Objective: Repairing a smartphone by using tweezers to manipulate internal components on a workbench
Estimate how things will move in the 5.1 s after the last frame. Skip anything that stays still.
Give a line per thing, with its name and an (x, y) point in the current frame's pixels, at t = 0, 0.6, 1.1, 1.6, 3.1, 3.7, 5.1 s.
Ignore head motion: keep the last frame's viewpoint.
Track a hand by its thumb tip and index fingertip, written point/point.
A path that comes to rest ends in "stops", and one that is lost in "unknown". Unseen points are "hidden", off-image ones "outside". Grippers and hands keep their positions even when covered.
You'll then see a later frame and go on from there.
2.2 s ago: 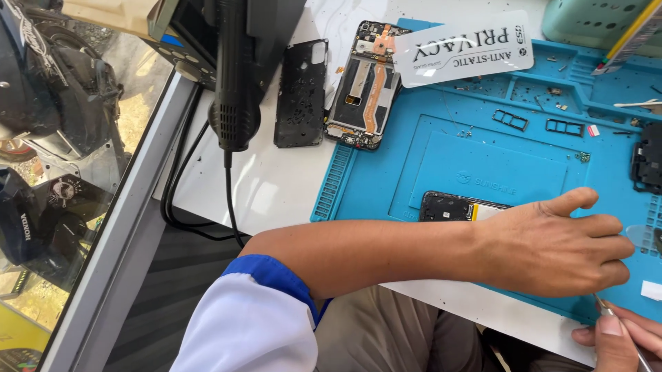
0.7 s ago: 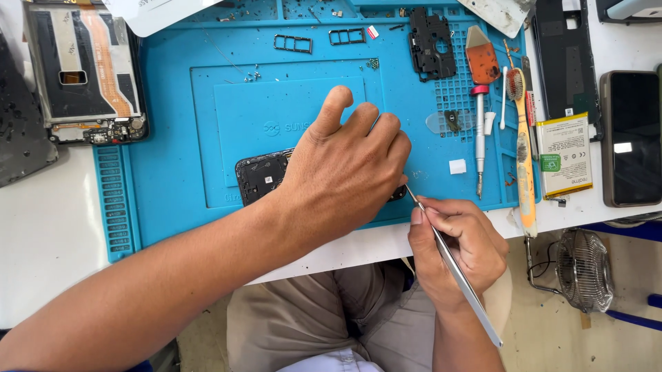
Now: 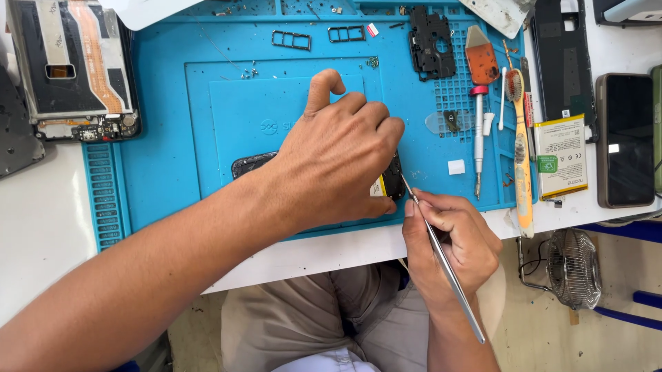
metal tweezers: (445, 260) (450, 267) (442, 256) (457, 268) (447, 258) (456, 262) (459, 259)
left hand: (391, 195)/(367, 153) (395, 205)/(369, 150) (393, 199)/(367, 155) (395, 208)/(370, 152) (391, 198)/(369, 156) (395, 210)/(370, 152) (393, 213)/(370, 152)
right hand: (412, 200)/(418, 216) (418, 204)/(425, 222) (414, 195)/(418, 211) (422, 211)/(430, 226) (413, 201)/(419, 215) (419, 206)/(425, 221) (422, 205)/(431, 217)

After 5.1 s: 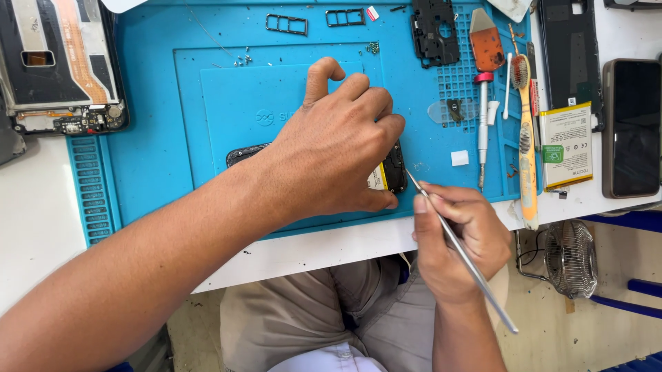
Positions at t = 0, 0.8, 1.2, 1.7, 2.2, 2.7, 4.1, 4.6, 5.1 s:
metal tweezers: (462, 252) (448, 251) (454, 257) (461, 252) (450, 252) (443, 248) (476, 253) (488, 252) (485, 247)
opened black smartphone with yellow-edged battery: (317, 175) (316, 173) (316, 172) (316, 172) (310, 171) (306, 173) (325, 172) stops
left hand: (394, 206)/(369, 143) (392, 196)/(370, 144) (393, 203)/(368, 140) (395, 205)/(372, 139) (390, 206)/(391, 122) (382, 203)/(381, 130) (394, 158)/(394, 162) (416, 148)/(397, 157) (405, 138)/(398, 151)
right hand: (424, 197)/(433, 209) (414, 190)/(421, 206) (418, 197)/(426, 209) (424, 195)/(431, 207) (417, 196)/(425, 211) (418, 192)/(432, 202) (449, 203)/(455, 202) stops

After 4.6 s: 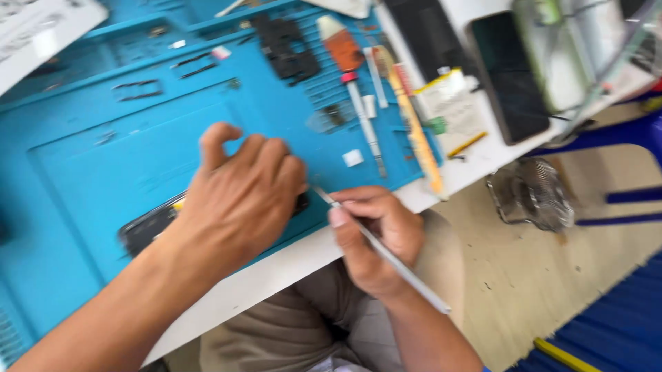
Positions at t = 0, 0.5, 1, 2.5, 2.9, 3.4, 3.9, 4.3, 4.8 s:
metal tweezers: (383, 251) (382, 246) (382, 247) (378, 248) (378, 249) (378, 251) (379, 250) (378, 249) (369, 251)
left hand: (295, 172)/(283, 185) (281, 166)/(281, 179) (278, 168)/(283, 177) (295, 164)/(277, 178) (271, 173)/(283, 179) (293, 174)/(278, 198) (275, 173)/(278, 195) (296, 168)/(275, 181) (284, 175)/(281, 184)
right hand: (338, 214)/(348, 212) (339, 209)/(348, 210) (338, 208)/(347, 209) (335, 211)/(348, 213) (335, 211)/(346, 212) (334, 212)/(346, 212) (335, 210)/(346, 211) (336, 211)/(346, 212) (322, 209)/(330, 210)

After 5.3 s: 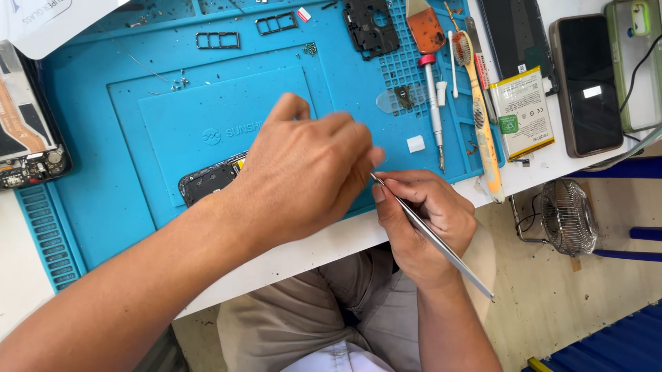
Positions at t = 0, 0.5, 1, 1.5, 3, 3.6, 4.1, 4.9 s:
metal tweezers: (431, 236) (429, 228) (424, 230) (408, 231) (420, 235) (416, 235) (406, 234) (421, 231)
left hand: (378, 150)/(343, 166) (354, 207)/(325, 113) (352, 204)/(316, 134) (352, 207)/(320, 133) (354, 207)/(320, 132) (352, 207)/(319, 133) (350, 201)/(322, 130) (362, 163)/(353, 157)

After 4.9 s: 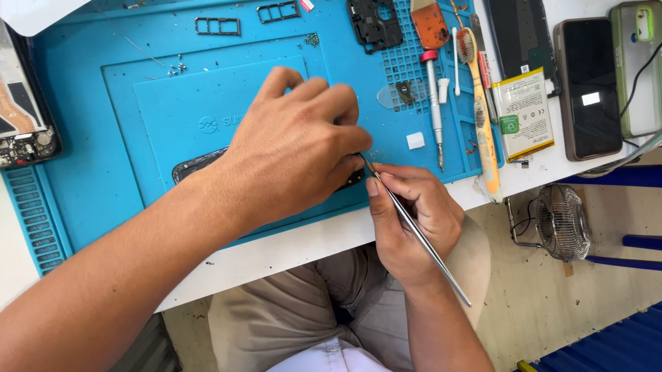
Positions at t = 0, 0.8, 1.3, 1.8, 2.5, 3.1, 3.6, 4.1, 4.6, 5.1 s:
metal tweezers: (416, 229) (454, 233) (422, 232) (406, 232) (429, 208) (408, 227) (423, 225) (433, 214) (420, 225) (400, 214)
left hand: (359, 159)/(350, 152) (370, 137)/(346, 145) (346, 209)/(312, 111) (345, 203)/(314, 129) (346, 204)/(317, 125) (309, 193)/(307, 110) (321, 189)/(310, 104) (348, 192)/(311, 123) (353, 191)/(314, 128) (351, 191)/(315, 129)
right hand: (373, 181)/(384, 182) (417, 185)/(421, 190) (378, 184)/(389, 187) (365, 175)/(373, 186) (371, 166)/(378, 172) (381, 177)/(387, 177) (404, 189)/(400, 175) (396, 172)/(390, 164) (381, 179)/(391, 188) (366, 170)/(373, 178)

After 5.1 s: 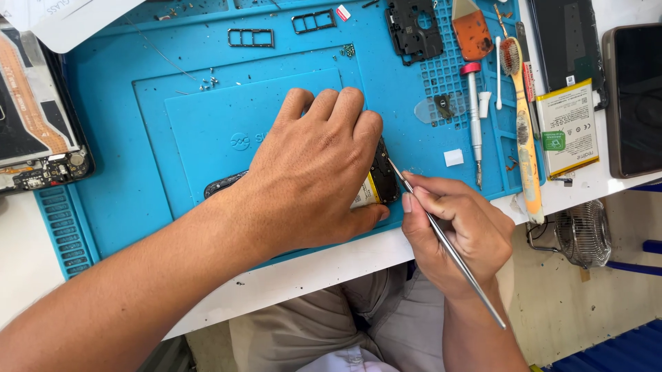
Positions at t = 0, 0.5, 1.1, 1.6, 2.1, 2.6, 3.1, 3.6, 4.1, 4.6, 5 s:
metal tweezers: (447, 244) (458, 252) (450, 251) (458, 248) (455, 252) (454, 250) (452, 250) (448, 248) (445, 243) (456, 250) (449, 249)

